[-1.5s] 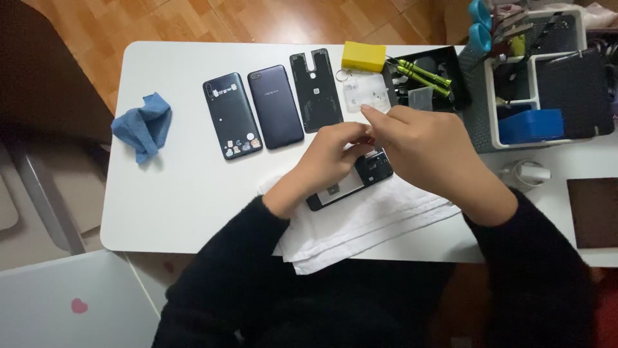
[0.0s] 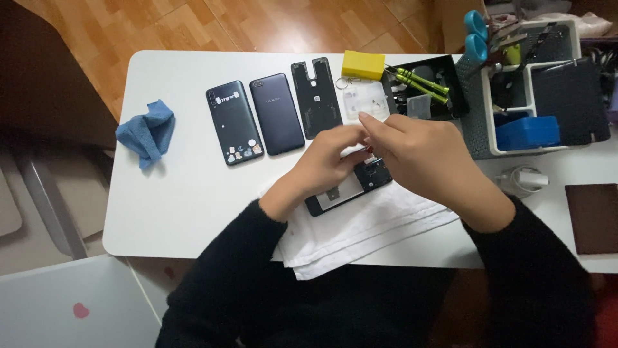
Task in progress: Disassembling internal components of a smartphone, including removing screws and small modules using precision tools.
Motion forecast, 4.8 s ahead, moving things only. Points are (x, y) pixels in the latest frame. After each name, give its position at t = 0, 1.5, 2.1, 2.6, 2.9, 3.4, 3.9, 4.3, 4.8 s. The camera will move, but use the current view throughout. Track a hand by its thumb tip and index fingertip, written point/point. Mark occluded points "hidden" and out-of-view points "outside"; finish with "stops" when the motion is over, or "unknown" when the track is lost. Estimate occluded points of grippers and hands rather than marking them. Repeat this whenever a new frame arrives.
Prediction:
left hand: (370, 156)/(375, 146) (375, 149)/(377, 141) (377, 147)/(381, 139) (378, 149)/(382, 140) (377, 149)/(382, 144) (380, 150)/(380, 139) (376, 147)/(385, 141) (376, 147)/(381, 142) (381, 149)/(385, 132)
right hand: (377, 141)/(365, 126) (380, 135)/(367, 121) (384, 134)/(366, 116) (383, 133)/(366, 113) (385, 134)/(365, 115) (389, 131)/(369, 111) stops

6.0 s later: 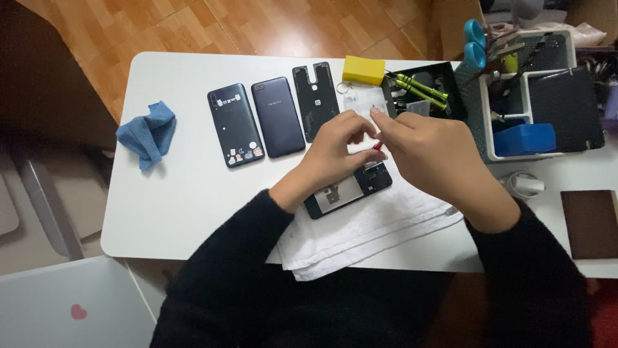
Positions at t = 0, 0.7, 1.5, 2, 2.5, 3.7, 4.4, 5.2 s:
red precision screwdriver: (378, 146) (380, 144) (389, 139) (417, 156) (416, 182) stops
small silver metal tool with white tip: hidden hidden hidden (417, 156) (419, 159) hidden (445, 99) (495, 101)
left hand: (379, 152)/(374, 136) (379, 150)/(379, 130) (371, 148)/(366, 140) (369, 185)/(371, 164) (377, 192)/(375, 163) (374, 191)/(373, 163) (376, 178)/(375, 149) (405, 98)/(411, 100)
right hand: (391, 133)/(374, 116) (391, 134)/(372, 117) (398, 125)/(379, 105) (419, 176)/(423, 176) (413, 165)/(421, 155) (460, 149)/(448, 130) (432, 97)/(436, 93) (488, 93)/(504, 81)

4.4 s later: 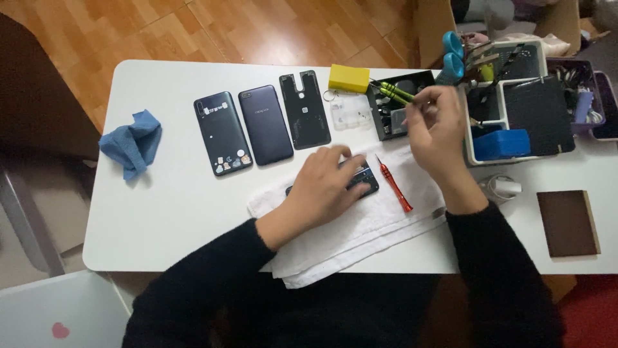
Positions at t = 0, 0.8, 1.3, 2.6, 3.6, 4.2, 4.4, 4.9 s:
small silver metal tool with white tip: (426, 107) (473, 110) (400, 135) (371, 153) (367, 153) (363, 153) (354, 158) (354, 160)
left hand: (363, 184)/(361, 156) (389, 106)/(394, 108) (372, 204)/(371, 183) (366, 209)/(365, 183) stops
right hand: (414, 105)/(418, 102) (465, 102)/(480, 91) (386, 136)/(389, 121) (369, 154)/(361, 145) (368, 154)/(359, 147) (363, 156)/(355, 146) (353, 157)/(345, 151) (355, 162)/(346, 154)

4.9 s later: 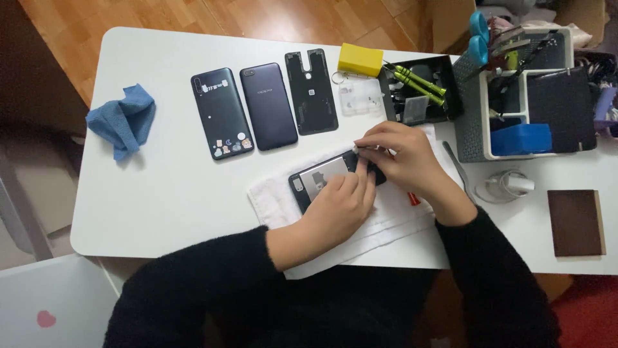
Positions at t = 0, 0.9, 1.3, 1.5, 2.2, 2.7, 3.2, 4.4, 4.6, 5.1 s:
small silver metal tool with white tip: (363, 149) (365, 149) (375, 147) (376, 153) (382, 160) (382, 163) (391, 156) (388, 161) (387, 172) (387, 173)
left hand: (373, 205)/(373, 176) (384, 226)/(373, 179) (383, 225)/(374, 178) (380, 219)/(372, 176) (367, 203)/(371, 173) (366, 203)/(372, 173) (360, 184)/(366, 167) (361, 187)/(366, 168) (361, 187)/(367, 169) (361, 192)/(367, 169)
right hand: (364, 151)/(356, 143) (370, 146)/(358, 140) (381, 147)/(371, 141) (383, 152)/(373, 146) (389, 161)/(376, 153) (388, 164)/(378, 155) (391, 157)/(386, 148) (394, 164)/(385, 154) (396, 173)/(383, 164) (398, 176)/(384, 167)

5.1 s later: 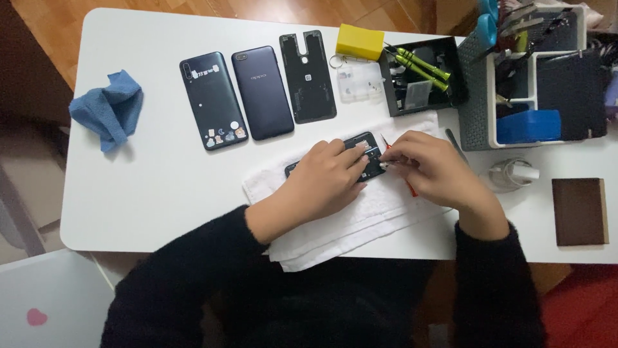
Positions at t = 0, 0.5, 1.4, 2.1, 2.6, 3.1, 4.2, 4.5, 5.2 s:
small silver metal tool with white tip: (387, 163) (386, 171) (390, 163) (379, 162) (379, 162) (376, 163) (413, 151) (392, 154) (384, 157)
left hand: (360, 184)/(367, 159) (359, 181)/(366, 158) (358, 181)/(366, 158) (377, 171)/(381, 149) (376, 170)/(381, 162) (373, 170)/(376, 167) (354, 142)/(356, 149) (370, 151)/(371, 155) (377, 153)/(377, 152)
right hand: (399, 166)/(384, 157) (392, 171)/(379, 163) (395, 163)/(385, 155) (381, 158)/(373, 148) (379, 162)/(371, 152) (379, 165)/(371, 155) (417, 145)/(404, 135) (398, 151)/(389, 138) (390, 151)/(383, 142)

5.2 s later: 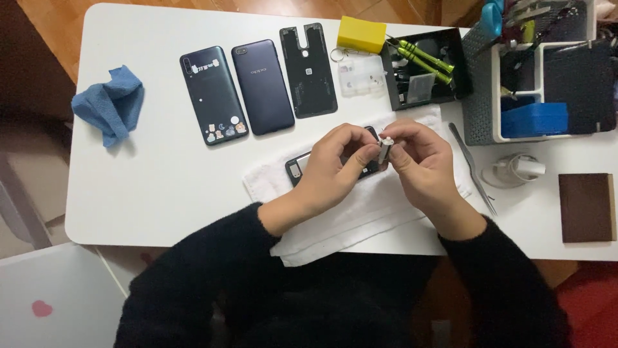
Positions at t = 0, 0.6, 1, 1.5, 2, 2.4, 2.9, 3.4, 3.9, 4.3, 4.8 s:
small silver metal tool with white tip: (384, 151) (392, 143) (450, 115) (440, 121) (433, 124) (401, 162) (397, 160) (386, 156) (366, 164) (382, 150) (380, 155)
left hand: (377, 147)/(377, 146) (357, 134)/(359, 145) (365, 112)/(356, 115) (375, 72)/(372, 70) (369, 71)/(377, 77) (377, 88)/(378, 86) (359, 164)/(368, 156) (358, 165)/(363, 158) (356, 174)/(358, 157) (354, 193)/(357, 157) (362, 166)/(366, 146)
right hand: (391, 145)/(383, 136) (395, 139)/(385, 128) (457, 109)/(453, 93) (447, 118)/(443, 104) (440, 122)/(437, 106) (392, 169)/(387, 157) (399, 165)/(389, 154) (392, 165)/(384, 153) (372, 167)/(365, 158) (387, 154)/(378, 144) (385, 158)/(376, 142)

